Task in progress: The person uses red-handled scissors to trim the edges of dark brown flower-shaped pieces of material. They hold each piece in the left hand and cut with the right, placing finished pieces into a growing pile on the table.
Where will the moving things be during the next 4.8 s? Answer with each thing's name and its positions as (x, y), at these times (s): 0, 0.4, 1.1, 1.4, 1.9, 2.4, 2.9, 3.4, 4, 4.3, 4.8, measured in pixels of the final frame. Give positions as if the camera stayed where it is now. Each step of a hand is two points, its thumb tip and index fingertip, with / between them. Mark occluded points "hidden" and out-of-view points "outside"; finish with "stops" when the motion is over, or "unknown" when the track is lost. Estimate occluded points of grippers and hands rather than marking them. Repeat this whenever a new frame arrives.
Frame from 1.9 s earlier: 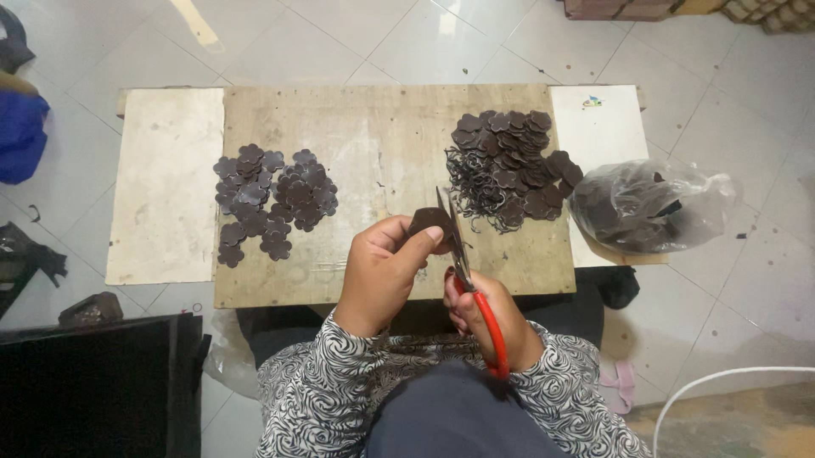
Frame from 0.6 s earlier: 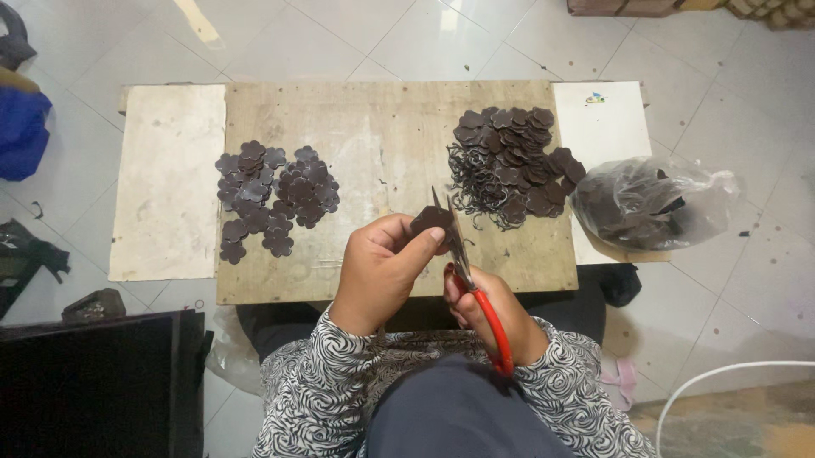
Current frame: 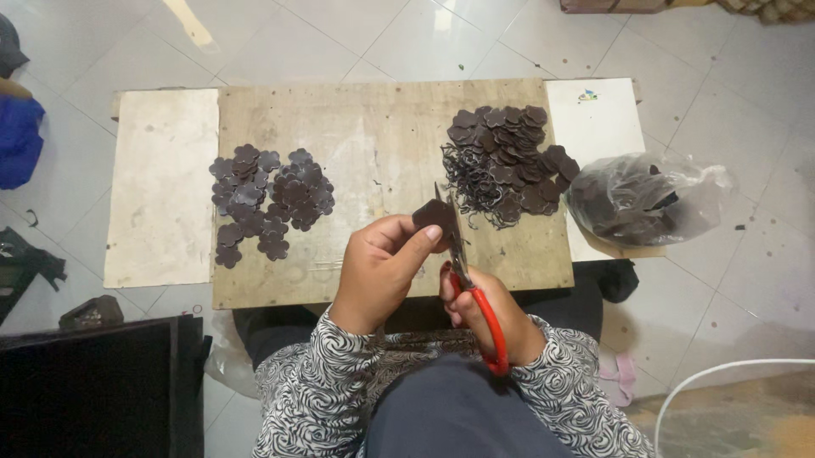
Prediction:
dark brown flower-shaped piece: (433, 221) (426, 225) (428, 222) (430, 223) (432, 227) (428, 226) (434, 241) (433, 239) (436, 241) (439, 241) (432, 245)
left hand: (431, 233)/(438, 234) (425, 235)/(429, 242) (421, 232)/(424, 234) (424, 235)/(425, 240) (426, 237)/(429, 242) (426, 237)/(426, 235) (434, 250)/(438, 248) (433, 243)/(434, 241) (433, 242)/(435, 238) (436, 243)/(441, 240) (430, 248)/(434, 246)
right hand: (465, 298)/(449, 301) (458, 302)/(444, 301) (459, 302)/(448, 304) (457, 306)/(448, 306) (459, 305)/(444, 302) (453, 308)/(444, 307) (465, 308)/(436, 303) (466, 311)/(429, 296) (470, 309)/(427, 294) (472, 306)/(429, 281) (468, 301)/(438, 306)

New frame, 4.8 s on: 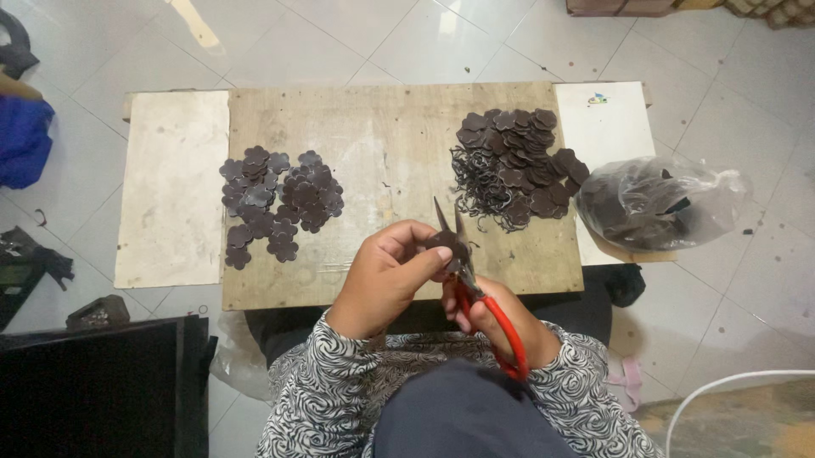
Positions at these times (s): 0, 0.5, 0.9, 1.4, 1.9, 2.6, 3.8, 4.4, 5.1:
dark brown flower-shaped piece: (443, 248) (441, 246) (451, 245) (442, 239) (434, 231) (425, 244) (432, 228) stops
left hand: (441, 251)/(445, 249) (440, 250)/(444, 249) (450, 249)/(448, 251) (439, 242)/(444, 241) (433, 236)/(434, 230) (427, 243)/(429, 247) (434, 234)/(434, 240) stops
right hand: (480, 304)/(448, 310) (475, 303)/(457, 310) (471, 296)/(459, 304) (465, 290)/(460, 303) (467, 280)/(464, 305) (460, 307)/(448, 310) (465, 297)/(445, 298) (468, 298)/(452, 303) (467, 302)/(461, 313)

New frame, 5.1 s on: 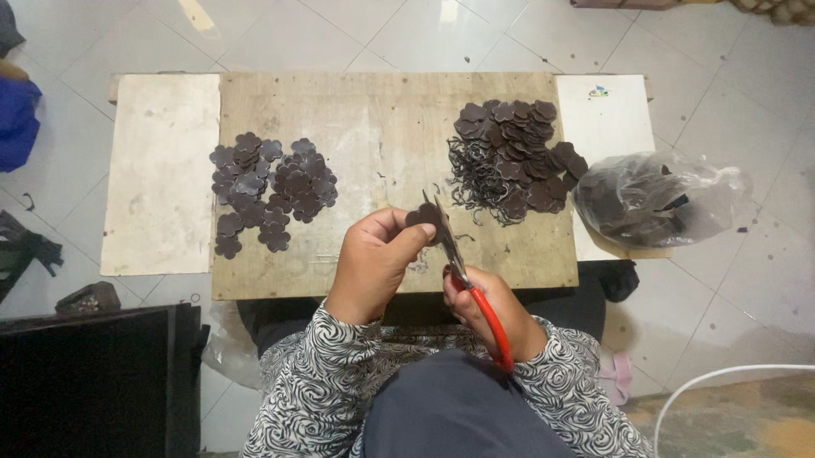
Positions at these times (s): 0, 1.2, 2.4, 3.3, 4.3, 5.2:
dark brown flower-shaped piece: (427, 223) (435, 233) (447, 241) (450, 242) (452, 235) (428, 242)
left hand: (428, 228)/(427, 230) (438, 240)/(439, 240) (440, 243)/(444, 240) (448, 242)/(451, 243) (449, 235)/(452, 233) (428, 236)/(433, 238)
right hand: (460, 296)/(454, 306) (463, 306)/(437, 289) (476, 300)/(437, 289) (479, 298)/(450, 300) (472, 284)/(460, 296) (464, 301)/(454, 310)

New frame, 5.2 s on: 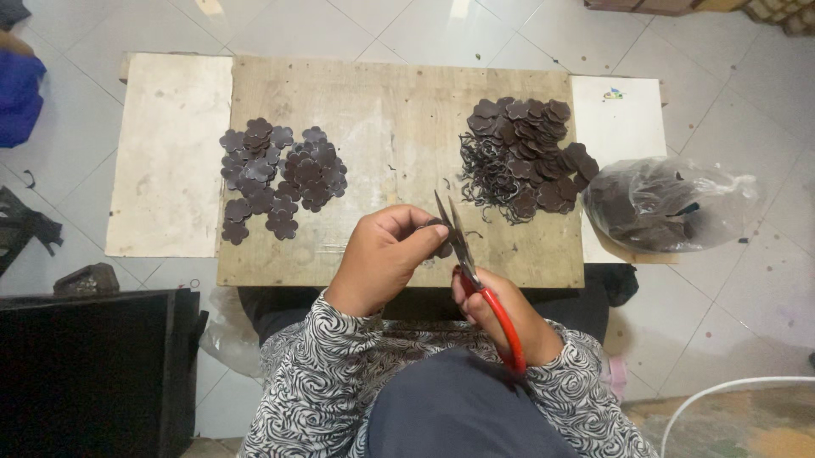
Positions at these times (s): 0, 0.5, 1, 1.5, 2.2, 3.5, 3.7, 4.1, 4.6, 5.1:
dark brown flower-shaped piece: (438, 237) (434, 235) (432, 235) (422, 221) (437, 224) (445, 225) stops
left hand: (439, 230)/(443, 233) (436, 230)/(439, 233) (435, 229)/(434, 234) (426, 223)/(428, 218) (436, 225)/(438, 215) stops
right hand: (473, 297)/(460, 306) (469, 290)/(465, 308) (469, 294)/(465, 309) (477, 285)/(466, 300) (465, 297)/(449, 293) (475, 293)/(463, 302) (473, 296)/(460, 300) (474, 301)/(455, 293) (476, 303)/(462, 301) (485, 311)/(451, 295)

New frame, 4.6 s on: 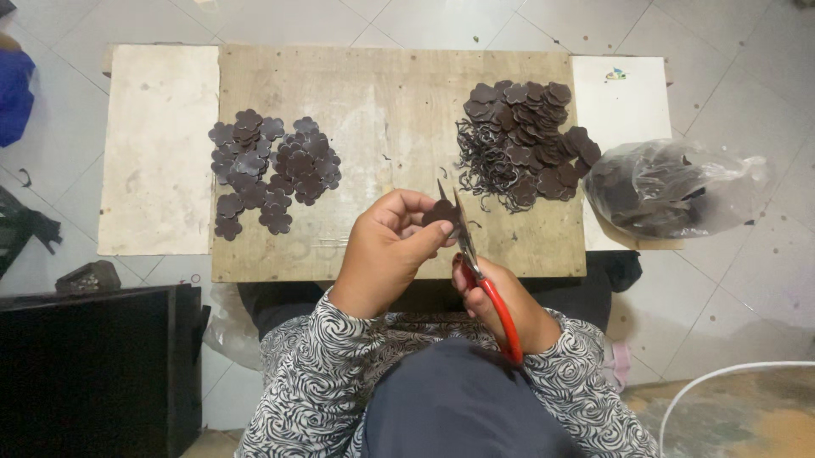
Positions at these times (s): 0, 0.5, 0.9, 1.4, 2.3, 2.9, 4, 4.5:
left hand: (446, 226)/(441, 210) (441, 227)/(438, 211) (442, 226)/(437, 213) (443, 225)/(438, 210) (435, 223)/(429, 204) (439, 228)/(430, 207) (445, 229)/(434, 207) (455, 235)/(450, 228)
right hand: (474, 295)/(461, 293) (484, 304)/(449, 287) (475, 297)/(462, 296) (474, 297)/(462, 292) (469, 293)/(464, 296) (472, 305)/(460, 294) (475, 299)/(457, 293) (486, 306)/(444, 283)

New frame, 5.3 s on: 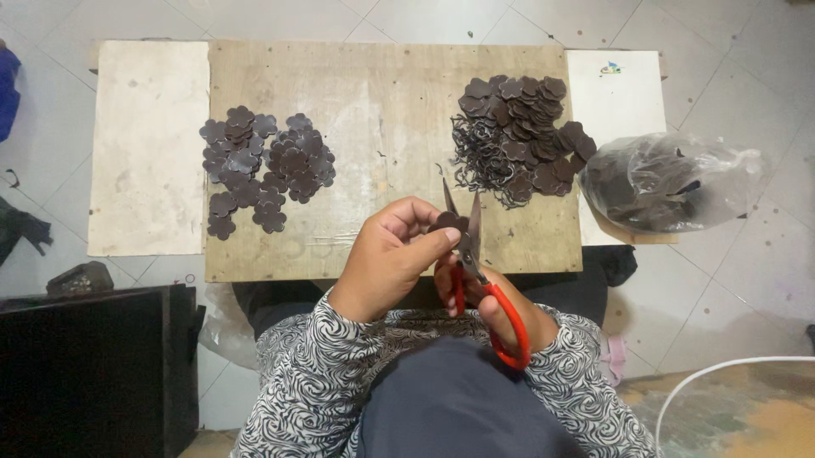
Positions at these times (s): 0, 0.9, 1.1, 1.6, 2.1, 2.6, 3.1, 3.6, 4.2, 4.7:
red-handled scissors: (472, 271) (475, 268) (475, 265) (474, 265) (475, 258) (471, 263) (472, 263) (484, 250) (534, 248) (542, 245)
left hand: (451, 234)/(449, 230) (452, 228)/(451, 225) (454, 231)/(453, 228) (447, 228)/(449, 225) (436, 220)/(438, 220) (436, 218)/(438, 218) (440, 216)/(441, 218) (326, 169)/(306, 147) (433, 240)/(366, 172) (508, 221)/(462, 154)
right hand: (492, 301)/(438, 281) (490, 293)/(447, 285) (483, 283)/(452, 286) (479, 286)/(456, 285) (479, 278)/(463, 288) (475, 288)/(449, 279) (472, 280)/(452, 280) (466, 262)/(468, 275) (514, 250)/(512, 270) (523, 232)/(516, 253)

